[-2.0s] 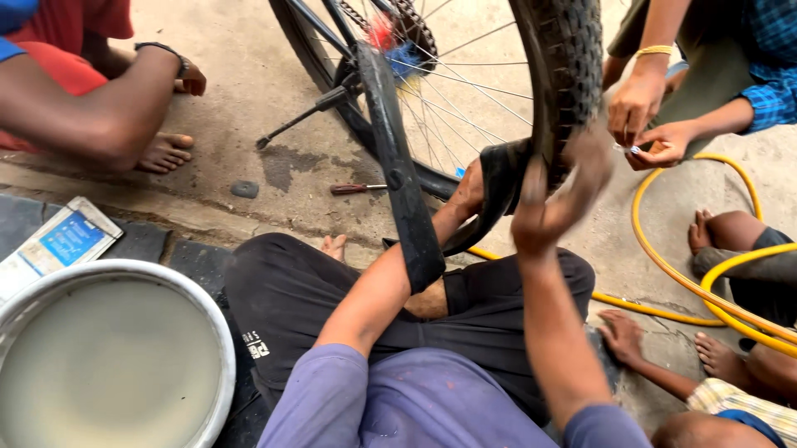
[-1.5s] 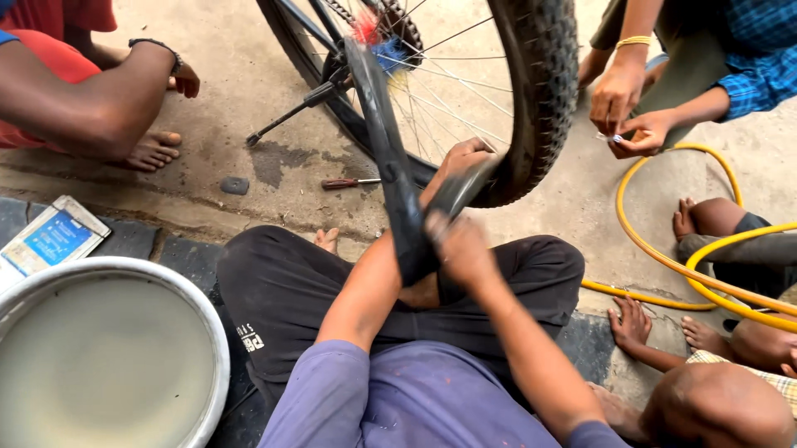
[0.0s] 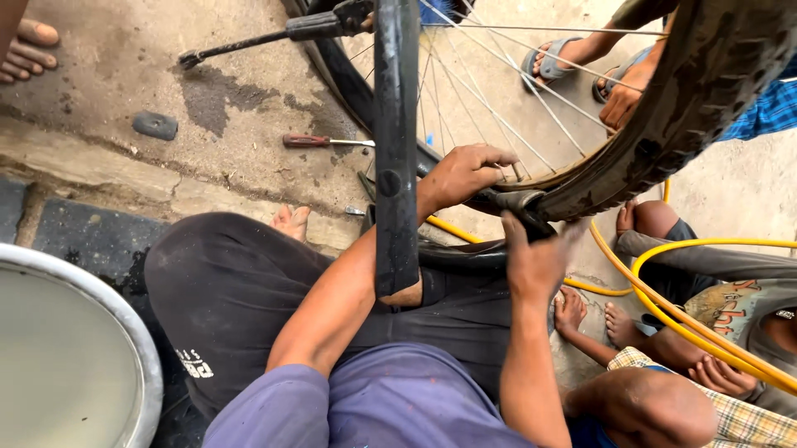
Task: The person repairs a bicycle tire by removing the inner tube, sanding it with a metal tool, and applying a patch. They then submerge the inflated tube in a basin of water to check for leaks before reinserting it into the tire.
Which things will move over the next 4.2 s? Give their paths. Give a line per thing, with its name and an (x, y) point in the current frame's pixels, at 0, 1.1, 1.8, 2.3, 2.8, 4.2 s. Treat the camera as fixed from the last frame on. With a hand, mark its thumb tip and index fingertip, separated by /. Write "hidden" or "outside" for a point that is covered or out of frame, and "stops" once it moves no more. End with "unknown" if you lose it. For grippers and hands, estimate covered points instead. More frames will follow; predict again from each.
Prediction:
bicycle with knobby rear tire: (436, 10) outside outside outside outside outside
black rubber inner tube: (396, 212) (394, 207) (401, 210) (404, 207) (408, 195) (420, 191)
left hand: (495, 175)/(512, 160) (508, 230)/(508, 201) (497, 217)/(485, 182) (484, 200)/(491, 189) (492, 189)/(492, 187) (500, 193)/(508, 182)
right hand: (508, 220)/(591, 207) (571, 161)/(536, 146) (558, 149)/(501, 155) (573, 115)/(495, 150) (525, 149)/(504, 141) (514, 125)/(498, 109)

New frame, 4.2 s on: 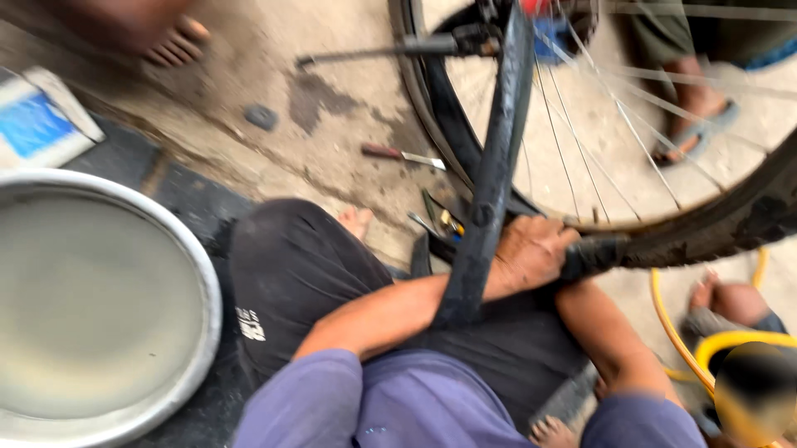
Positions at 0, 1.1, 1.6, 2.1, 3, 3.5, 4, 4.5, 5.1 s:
bicycle with knobby rear tire: (550, 35) (532, 40) (531, 39) (525, 35) (534, 36) (534, 51) (542, 36) (564, 17) outside
black rubber inner tube: (483, 230) (463, 222) (463, 223) (460, 224) (458, 225) (455, 237) (465, 225) (532, 222) (423, 172)
flat metal file: hidden (609, 177) (609, 177) (549, 186) (580, 199) hidden hidden hidden (608, 281)
left hand: (560, 251)/(570, 242) (565, 254)/(569, 226) (564, 251)/(571, 223) (553, 242)/(562, 224) (558, 263)/(568, 223) (564, 274)/(570, 240) (564, 261)/(582, 231) (615, 224)/(628, 216) (460, 88)/(476, 92)
right hand: (587, 192)/(575, 175) (684, 178)/(666, 169) (580, 128)/(590, 141) (569, 127)/(587, 141) (612, 202)/(620, 207) (586, 258)/(585, 250) (751, 282)/(753, 234) (761, 141)/outside outside

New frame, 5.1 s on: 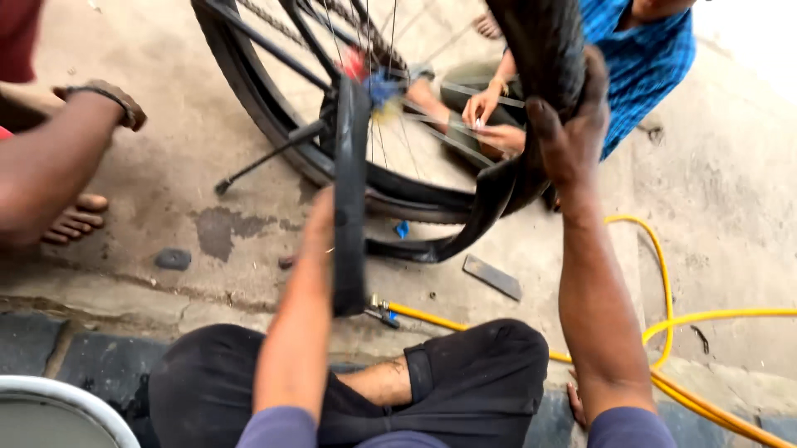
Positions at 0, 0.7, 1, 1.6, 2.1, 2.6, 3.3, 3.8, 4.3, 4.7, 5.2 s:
bicycle with knobby rear tire: (380, 87) (392, 106) (398, 101) (390, 104) (409, 119) (428, 134) (495, 128) (482, 101) (352, 129) (363, 126) (430, 104)
black rubber inner tube: (350, 249) (290, 246) (288, 249) (283, 261) (304, 168) stops
flat metal file: (492, 277) (492, 277) (492, 277) (492, 277) (492, 277) (523, 306) (522, 264) (557, 189) (555, 158) (552, 129) (528, 168)
left hand: (348, 177)/(363, 175) (534, 216)/(502, 174) (531, 231)/(506, 193) (526, 234)/(511, 195) (598, 194)/(599, 146) (565, 215)/(551, 173) (553, 262)/(535, 237) (544, 259)/(535, 237) (429, 357)/(427, 336) (454, 343)/(446, 318) (526, 266)/(506, 253)
right hand: (533, 101)/(581, 51) (537, 131)/(571, 94) (542, 133)/(574, 95) (551, 129)/(573, 90) (508, 308)/(517, 295) (492, 318)/(507, 305) (461, 303)/(467, 288) (495, 238)/(482, 232) (517, 217)/(496, 206) (526, 193)/(507, 179) (509, 206)/(475, 196)

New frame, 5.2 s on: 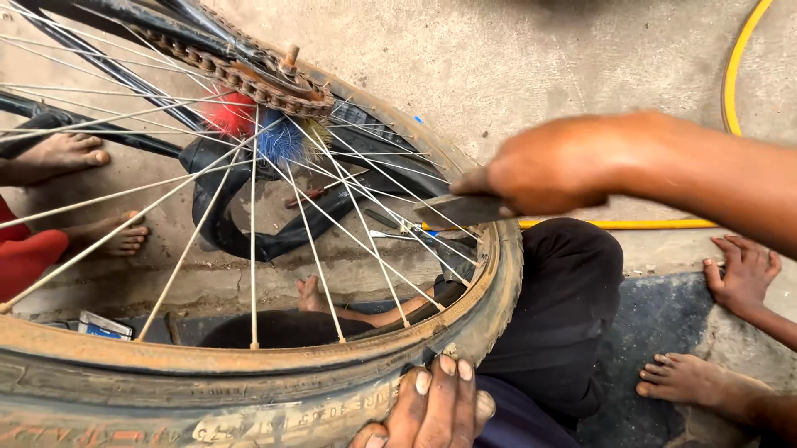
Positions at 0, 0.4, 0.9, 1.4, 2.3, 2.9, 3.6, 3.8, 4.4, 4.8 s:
bicycle with knobby rear tire: (281, 139) (275, 131) (287, 153) (280, 136) outside (211, 392) (223, 375) (254, 314) (217, 441) outside
black rubber inner tube: (249, 245) (249, 245) (249, 245) (249, 245) (249, 245) (314, 299) (328, 280) (339, 250) (334, 225) (268, 202)
flat metal file: (473, 208) (489, 215) (525, 233) (514, 165) (612, 281) stops
left hand: (481, 394)/(456, 363) (482, 404)/(461, 372) (482, 402)/(455, 367) (481, 403)/(449, 368) outside (501, 306)/(468, 257) (539, 271)/(546, 234) (567, 203)/(562, 194) (263, 276)/(257, 258) (142, 314)/(106, 314)
right hand: (514, 199)/(464, 177) (510, 212)/(490, 202) (536, 191)/(522, 169) (576, 159)/(539, 143) (551, 303)/(575, 239) (447, 300)/(525, 338) (422, 334)/(530, 362) (417, 334)/(528, 371) (477, 294)/(562, 334) (488, 342)/(579, 430)

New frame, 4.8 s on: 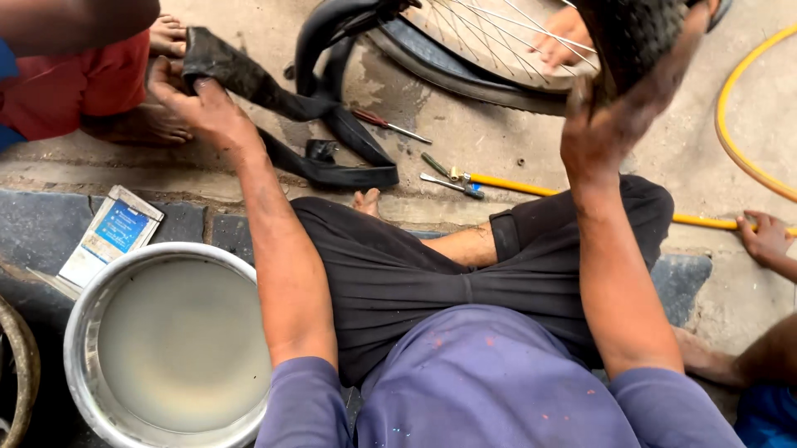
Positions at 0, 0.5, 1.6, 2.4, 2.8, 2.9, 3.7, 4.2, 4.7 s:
bicycle with knobby rear tire: (498, 25) outside stops
black rubber inner tube: (305, 106) (318, 119) (351, 114) (379, 145) (399, 100) (401, 93) (408, 122) (402, 129) (403, 121)
yellow air hose: (513, 185) (513, 185) (513, 185) (513, 185) (513, 185) (513, 185) (513, 185) (513, 185) (548, 218)
left hand: (200, 77)/(166, 58) (234, 73)/(179, 57) (258, 65)/(283, 63) (367, 130)/(349, 139) (396, 158)/(378, 166) (431, 174)/(413, 188) (417, 152)/(420, 128) (408, 156)/(389, 102) (368, 150)/(378, 98)
right hand: (579, 74)/(681, 46) (432, 175)/(440, 166) (453, 158)/(454, 149) (427, 177)/(432, 165) (502, 96)/(487, 91) (522, 90)/(505, 81) (488, 158)/(482, 156) (472, 168)/(477, 167) (464, 197)/(467, 186)

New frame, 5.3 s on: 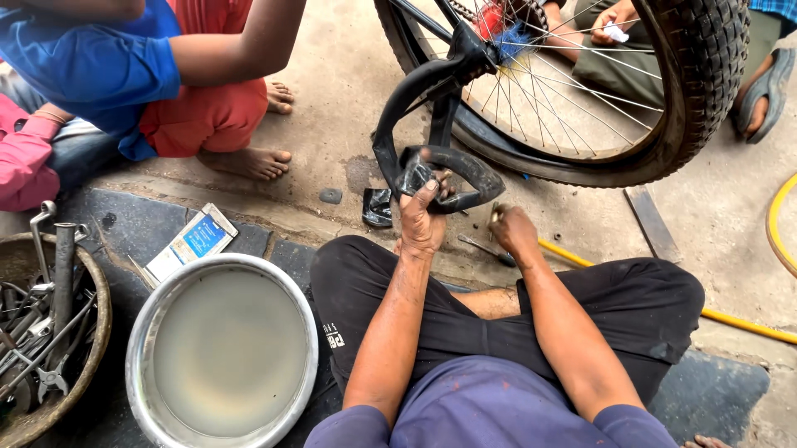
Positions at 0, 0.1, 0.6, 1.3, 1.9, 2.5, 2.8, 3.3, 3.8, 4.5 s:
black rubber inner tube: (423, 162) (424, 161) (419, 161) (425, 146) (425, 142) (419, 149) (414, 139) (414, 177) (423, 187) (432, 184)
yellow air hose: (563, 253) (573, 245) (581, 258) (519, 261) (550, 260) stops
left hand: (436, 183)/(425, 153) (441, 183)/(434, 161) (471, 197)/(467, 198) (480, 200)/(480, 195) (486, 216)/(481, 228) (375, 118)/(334, 94) (377, 136)/(346, 117) (352, 92)/(357, 86) (504, 73)/(512, 62) (423, 156)/(420, 155)
right hand: (487, 224)/(491, 218) (501, 204)/(506, 201) (498, 174)/(492, 194) (487, 181)/(484, 198) (511, 191)/(518, 193) (489, 196)/(493, 198) (482, 191)/(486, 190) (461, 196)/(468, 190) (439, 198)/(442, 189) (462, 239)/(474, 209)

